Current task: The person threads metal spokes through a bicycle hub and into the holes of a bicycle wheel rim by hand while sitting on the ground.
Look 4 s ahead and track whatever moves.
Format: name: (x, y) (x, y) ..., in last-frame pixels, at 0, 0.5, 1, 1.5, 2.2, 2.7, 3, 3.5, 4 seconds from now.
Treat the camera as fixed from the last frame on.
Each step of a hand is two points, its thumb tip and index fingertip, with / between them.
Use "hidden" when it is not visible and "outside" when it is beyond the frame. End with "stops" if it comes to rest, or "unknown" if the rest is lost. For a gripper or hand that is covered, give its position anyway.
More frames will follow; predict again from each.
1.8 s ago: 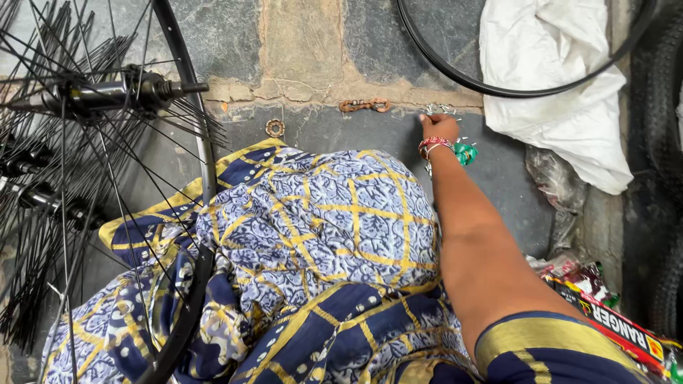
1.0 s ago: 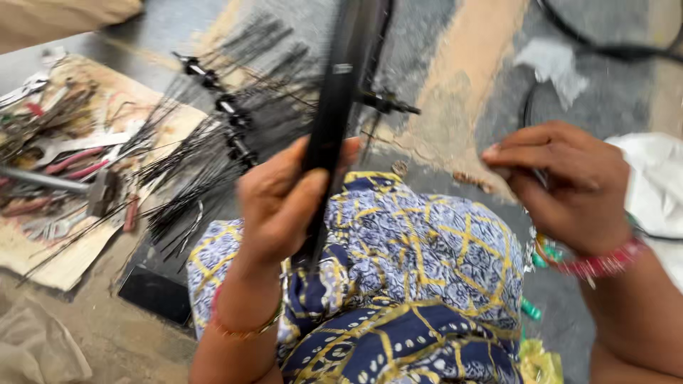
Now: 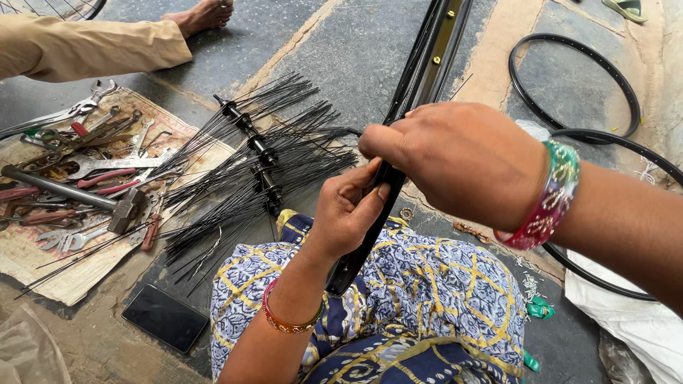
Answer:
black spoked bicycle wheel: (397, 139) (399, 143) (409, 142) (412, 142) (412, 131) (416, 129) stops
left hand: (385, 191)/(393, 159) (385, 201)/(386, 191) (381, 204)/(378, 203) (373, 201)/(376, 181) (380, 170)/(377, 162) (382, 173)/(384, 160) (384, 175)/(390, 157) (380, 177)/(383, 166) (382, 179)/(381, 164)
right hand: (398, 163)/(383, 153) (375, 188)/(385, 178) (375, 193)/(391, 182) (377, 192)/(384, 169) (383, 175)/(367, 156) (394, 172)/(385, 156) (381, 175)/(380, 165) (386, 177)/(380, 157) (385, 175)/(389, 162)

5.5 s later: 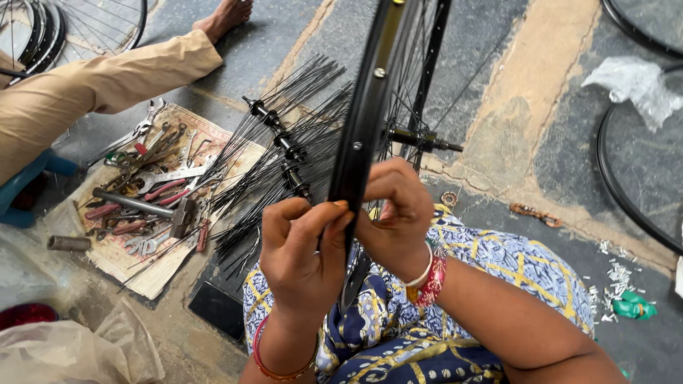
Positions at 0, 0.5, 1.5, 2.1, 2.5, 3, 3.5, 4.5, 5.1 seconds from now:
black spoked bicycle wheel: (403, 137) (413, 136) (419, 134) (412, 135) (396, 135) (366, 144) (364, 134) hidden (378, 158)
small silver spoke nipple: hidden hidden hidden (348, 202) (356, 189) (352, 215) (353, 188) hidden (384, 152)
left hand: (342, 213)/(335, 201) (342, 210)/(338, 199) (330, 217)/(320, 202) (338, 224)/(321, 200) (303, 271)/(353, 247) (338, 265)/(344, 240) (335, 247)/(349, 229) unknown
right hand: (343, 199)/(354, 192) (348, 204)/(340, 185) (340, 211)/(339, 197) (352, 212)/(349, 183) (354, 193)/(351, 183) (354, 157)/(371, 166) (389, 185)/(400, 152) (558, 247)/(561, 247) (446, 276)/(416, 267)

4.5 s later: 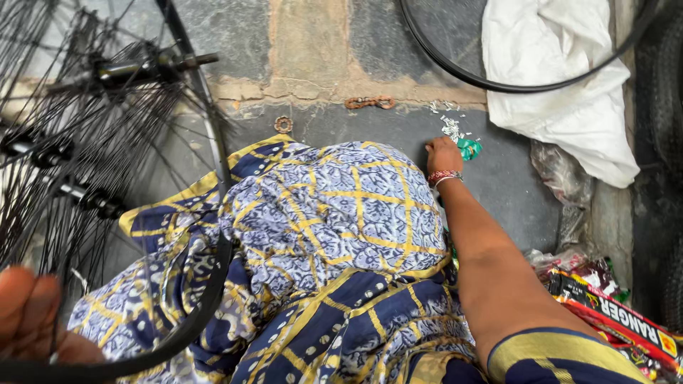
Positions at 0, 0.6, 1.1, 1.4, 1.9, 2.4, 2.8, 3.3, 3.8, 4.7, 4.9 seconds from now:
black spoked bicycle wheel: hidden (24, 200) outside outside outside outside outside (10, 200) (61, 160) (46, 185) (27, 185)
small silver spoke nipple: hidden (22, 188) outside outside outside outside outside outside (14, 247) (10, 258) outside
right hand: (426, 146)/(429, 144) outside outside outside outside outside outside (74, 323)/(15, 309) (83, 314)/(41, 323) (78, 340)/(62, 344) (71, 338)/(24, 300)

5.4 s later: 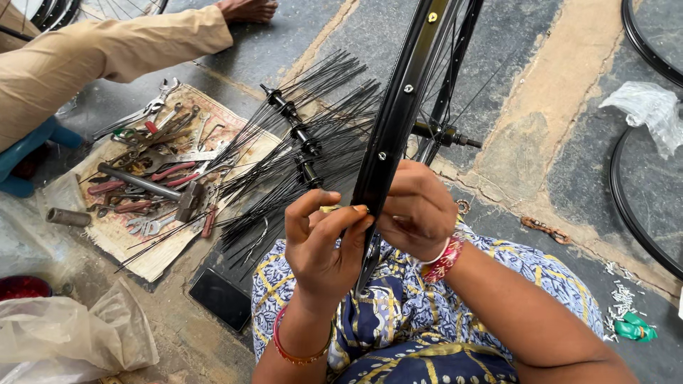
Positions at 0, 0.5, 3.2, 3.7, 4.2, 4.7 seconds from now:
black spoked bicycle wheel: (422, 131) (422, 137) (438, 133) (434, 133) (427, 141) (417, 141)
left hand: (365, 215)/(356, 209) (360, 216)/(360, 205) (400, 218)/(371, 169) (245, 241)/(216, 241) (255, 253)/(235, 250) (452, 227)/(422, 182)
right hand: (363, 209)/(368, 204) (368, 206)/(360, 192) (500, 167)/(481, 164) (480, 178)/(466, 173) (451, 186)/(443, 178) (443, 189)/(439, 179)

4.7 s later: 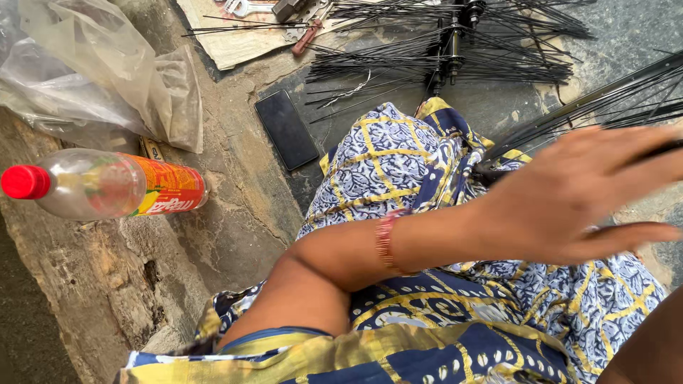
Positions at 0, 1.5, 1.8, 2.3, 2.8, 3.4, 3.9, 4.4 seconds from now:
black spoked bicycle wheel: (635, 107) outside outside outside outside (678, 76) (682, 74) outside
left hand: (642, 228)/(661, 156) (659, 77)/outside outside outside outside outside outside outside
right hand: (620, 179)/(615, 165) (542, 156)/(566, 135) (679, 125)/outside (666, 121)/outside (572, 116)/outside (590, 111)/(585, 113) (597, 115)/(594, 106) (499, 137)/(504, 144)

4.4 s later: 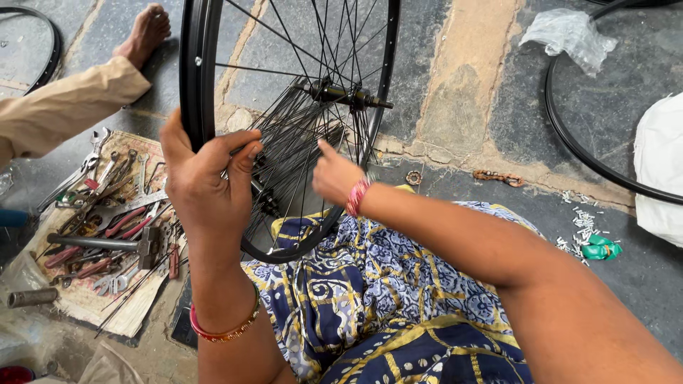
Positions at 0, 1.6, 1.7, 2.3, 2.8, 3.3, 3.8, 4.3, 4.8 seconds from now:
black spoked bicycle wheel: (333, 95) (286, 129) (285, 128) (318, 92) (325, 80) (330, 91) (326, 93) (277, 131) (275, 138)
left hand: (259, 141)/(248, 133) (281, 196)/(290, 156) (284, 195)/(292, 156) (228, 223)/(232, 190) (240, 218)/(241, 188) (238, 218)/(235, 184) (222, 228)/(230, 197) (271, 215)/(281, 186) (302, 201)/(305, 166)
right hand: (324, 182)/(333, 180) (471, 177)/(476, 150) (548, 171)/(555, 154) (547, 217)/(552, 211) (537, 214)/(542, 214) (543, 210)/(550, 209) (556, 218)/(560, 213) (579, 182)/(584, 177) (327, 232)/(289, 234)

